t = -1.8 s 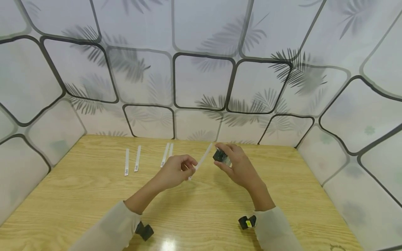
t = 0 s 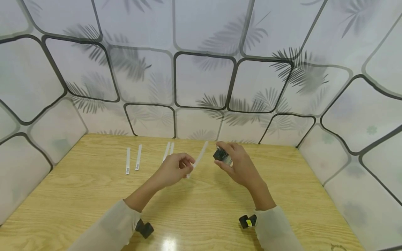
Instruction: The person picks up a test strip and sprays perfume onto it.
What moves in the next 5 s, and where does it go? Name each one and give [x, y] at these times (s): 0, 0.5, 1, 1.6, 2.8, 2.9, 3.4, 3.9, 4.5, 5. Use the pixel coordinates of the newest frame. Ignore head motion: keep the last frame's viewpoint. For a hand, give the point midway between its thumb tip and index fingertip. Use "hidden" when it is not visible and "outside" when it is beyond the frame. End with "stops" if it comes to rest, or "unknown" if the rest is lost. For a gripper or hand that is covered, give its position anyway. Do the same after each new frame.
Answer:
white paper test strip: [199, 160] [194, 157] [185, 154] [178, 156] stops
left hand: [193, 166] [189, 163] [182, 159] [175, 160] [174, 159] [174, 159] [169, 157] [160, 157] [144, 157] [133, 162]

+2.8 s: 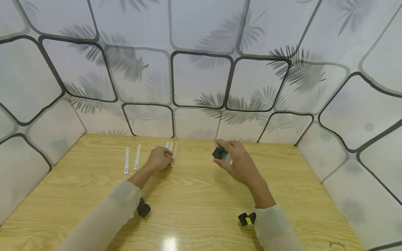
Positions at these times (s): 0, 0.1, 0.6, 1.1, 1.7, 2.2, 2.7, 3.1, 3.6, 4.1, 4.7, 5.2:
left hand: [173, 158] [172, 158] [168, 157] [158, 156] [142, 157] [132, 162] [129, 165] [126, 165] [120, 164] stops

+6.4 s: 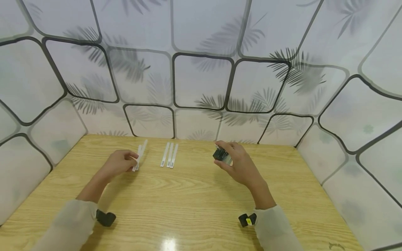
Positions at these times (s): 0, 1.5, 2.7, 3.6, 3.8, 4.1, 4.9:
white paper test strip: [141, 153] [179, 156] [200, 158] stops
left hand: [138, 160] [175, 162] [194, 165] stops

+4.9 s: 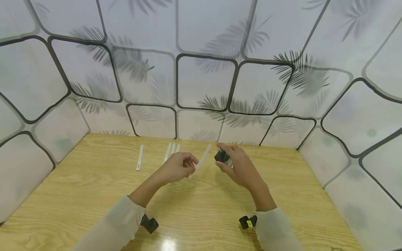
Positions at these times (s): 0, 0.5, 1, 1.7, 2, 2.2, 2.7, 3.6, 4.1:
white paper test strip: [202, 160] [198, 160] [190, 157] [183, 157] stops
left hand: [197, 167] [194, 165] [187, 162] [182, 161] [182, 160] [183, 160] [182, 159] [178, 158] [168, 156]

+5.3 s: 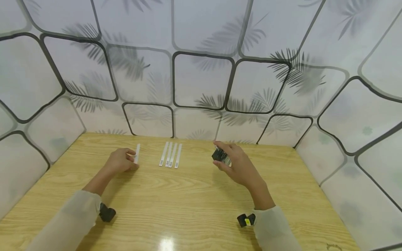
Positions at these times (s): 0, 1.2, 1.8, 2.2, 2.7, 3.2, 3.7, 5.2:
white paper test strip: [137, 155] [135, 155] [134, 155] [136, 153] [140, 151] [148, 151] [158, 153] [188, 156]
left hand: [137, 161] [132, 160] [132, 161] [133, 158] [138, 157] [146, 156] [155, 157] [183, 164]

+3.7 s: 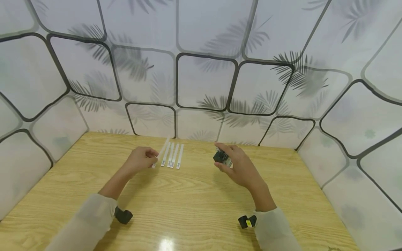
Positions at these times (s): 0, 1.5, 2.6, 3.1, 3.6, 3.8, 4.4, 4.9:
white paper test strip: [161, 153] [191, 156] [201, 160] [201, 160] [200, 160] [198, 161] [193, 158] [182, 154]
left hand: [157, 157] [185, 164] [193, 169] [192, 169] [192, 169] [192, 168] [187, 166] [175, 162]

